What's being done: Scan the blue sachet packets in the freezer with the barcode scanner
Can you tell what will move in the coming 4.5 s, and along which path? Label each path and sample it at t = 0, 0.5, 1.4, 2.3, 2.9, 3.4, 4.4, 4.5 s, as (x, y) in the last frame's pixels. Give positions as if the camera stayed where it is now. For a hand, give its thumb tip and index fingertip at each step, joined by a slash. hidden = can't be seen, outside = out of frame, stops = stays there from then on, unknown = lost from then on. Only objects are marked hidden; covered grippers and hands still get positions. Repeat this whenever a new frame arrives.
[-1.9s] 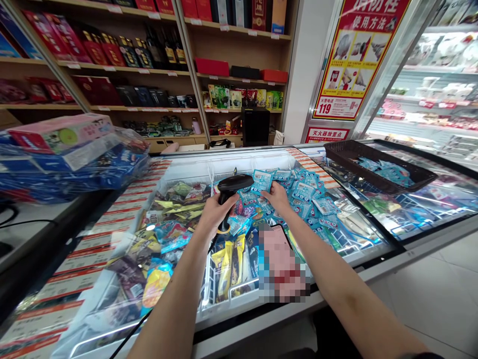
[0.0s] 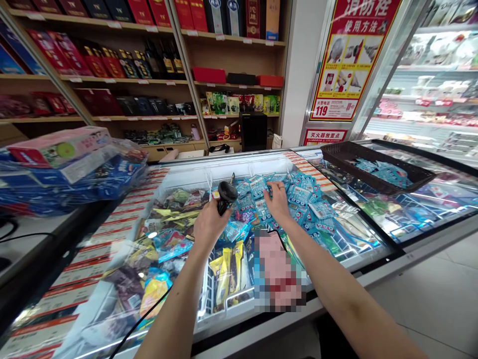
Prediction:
black and yellow barcode scanner: (226, 196) (224, 201) (227, 201) (222, 209) (222, 209) (222, 209) (235, 198) (245, 193)
left hand: (229, 208)/(221, 204) (228, 212)/(220, 204) (238, 216)/(218, 188) (269, 208)/(273, 221) (290, 212)/(289, 194) (273, 206)/(271, 189) (235, 217)/(227, 204) (246, 213)/(237, 200)
right hand: (266, 190)/(266, 184) (274, 180)/(269, 178) (266, 204)/(262, 174) (311, 198)/(297, 216) (292, 203)/(295, 190) (291, 189)/(294, 181) (285, 200)/(287, 189) (279, 203)/(276, 197)

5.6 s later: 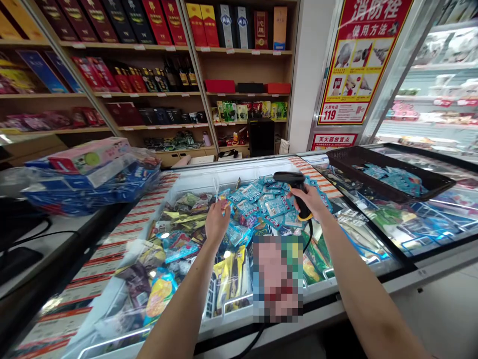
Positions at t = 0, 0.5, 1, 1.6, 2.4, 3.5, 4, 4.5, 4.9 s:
black and yellow barcode scanner: (296, 187) (335, 162) (288, 179) (276, 189) (272, 196) (271, 200) (271, 199) (277, 200) (277, 201)
blue sachet packet: hidden hidden hidden hidden (227, 194) (233, 195) (233, 194) (222, 200) (214, 204)
left hand: (228, 206)/(227, 200) (230, 199)/(226, 193) (238, 197)/(232, 191) unknown
right hand: (292, 189)/(291, 190) (326, 170)/(331, 169) (284, 190)/(287, 185) (273, 199)/(277, 201) (269, 199)/(267, 201) (266, 205)/(267, 209) (268, 204)/(268, 208) (273, 204)/(272, 206) (275, 204)/(274, 207)

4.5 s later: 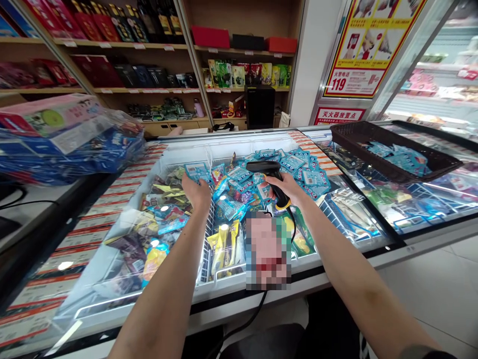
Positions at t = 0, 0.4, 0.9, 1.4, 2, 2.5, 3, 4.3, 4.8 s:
blue sachet packet: (212, 172) (205, 176) stops

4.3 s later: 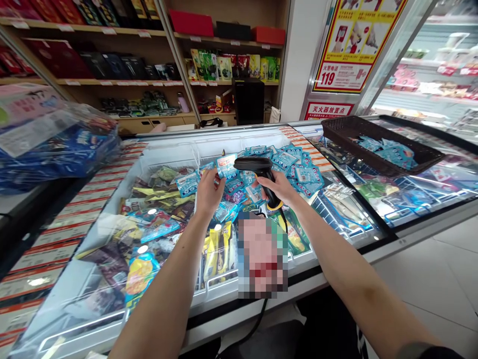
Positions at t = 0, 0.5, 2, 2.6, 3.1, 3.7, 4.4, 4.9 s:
black and yellow barcode scanner: (262, 173) (262, 173) (266, 171) (269, 165) (267, 167) (260, 171) (261, 168) (257, 172)
blue sachet packet: (228, 166) (226, 167) (190, 175) (185, 180) stops
left hand: (224, 179)/(224, 177) (224, 179)/(224, 178) (209, 182)/(207, 174) (231, 184)/(221, 177) (223, 183)/(208, 167) (226, 180)/(216, 177) (223, 180)/(217, 178) (220, 178)/(215, 175)
right hand: (258, 179)/(258, 181) (258, 180)/(257, 180) (261, 176)/(261, 176) (266, 169)/(265, 171) (264, 174)/(263, 174) (257, 177)/(256, 178) (258, 173)/(257, 175) (255, 179)/(254, 179)

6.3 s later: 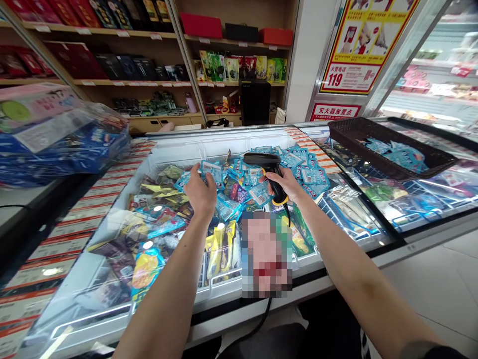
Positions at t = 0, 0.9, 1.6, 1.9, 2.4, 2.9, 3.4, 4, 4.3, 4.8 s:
black and yellow barcode scanner: (270, 169) (272, 167) (278, 163) (278, 162) (277, 163) (271, 166) (268, 169) (269, 169) (271, 168) (272, 165)
blue sachet packet: (211, 172) (202, 179) (200, 184) (200, 184) (200, 184) (200, 184) (200, 184) (200, 184) (200, 184) hidden
blue sachet packet: hidden hidden (238, 183) (239, 185) (229, 166) (214, 165) (214, 163) (215, 163) (215, 162) (201, 174)
left hand: (209, 174)/(199, 164) (217, 181)/(220, 177) (257, 192)/(249, 188) (253, 189)/(244, 187) (229, 174)/(220, 170) (222, 172)/(211, 171) (222, 172)/(211, 168) (223, 172)/(212, 167) (222, 172)/(212, 166) (207, 178)/(193, 164)
right hand: (268, 174)/(265, 175) (270, 172)/(267, 173) (276, 165)/(272, 167) (276, 166)/(272, 167) (275, 167)/(270, 167) (270, 171)/(267, 172) (266, 175)/(265, 179) (268, 174)/(265, 177) (269, 173)/(266, 174) (270, 169)/(267, 170)

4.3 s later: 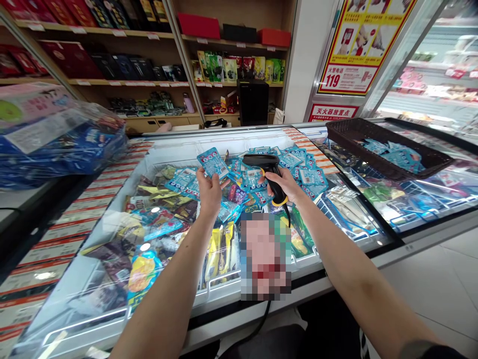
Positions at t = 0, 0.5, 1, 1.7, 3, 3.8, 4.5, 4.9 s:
blue sachet packet: (213, 164) (199, 175) (193, 177) (202, 179) stops
blue sachet packet: hidden hidden hidden (234, 181) (230, 166) stops
left hand: (220, 173)/(210, 168) (205, 179)/(191, 166) (214, 182)/(209, 167) (254, 185)/(244, 179) (230, 176)/(227, 171) stops

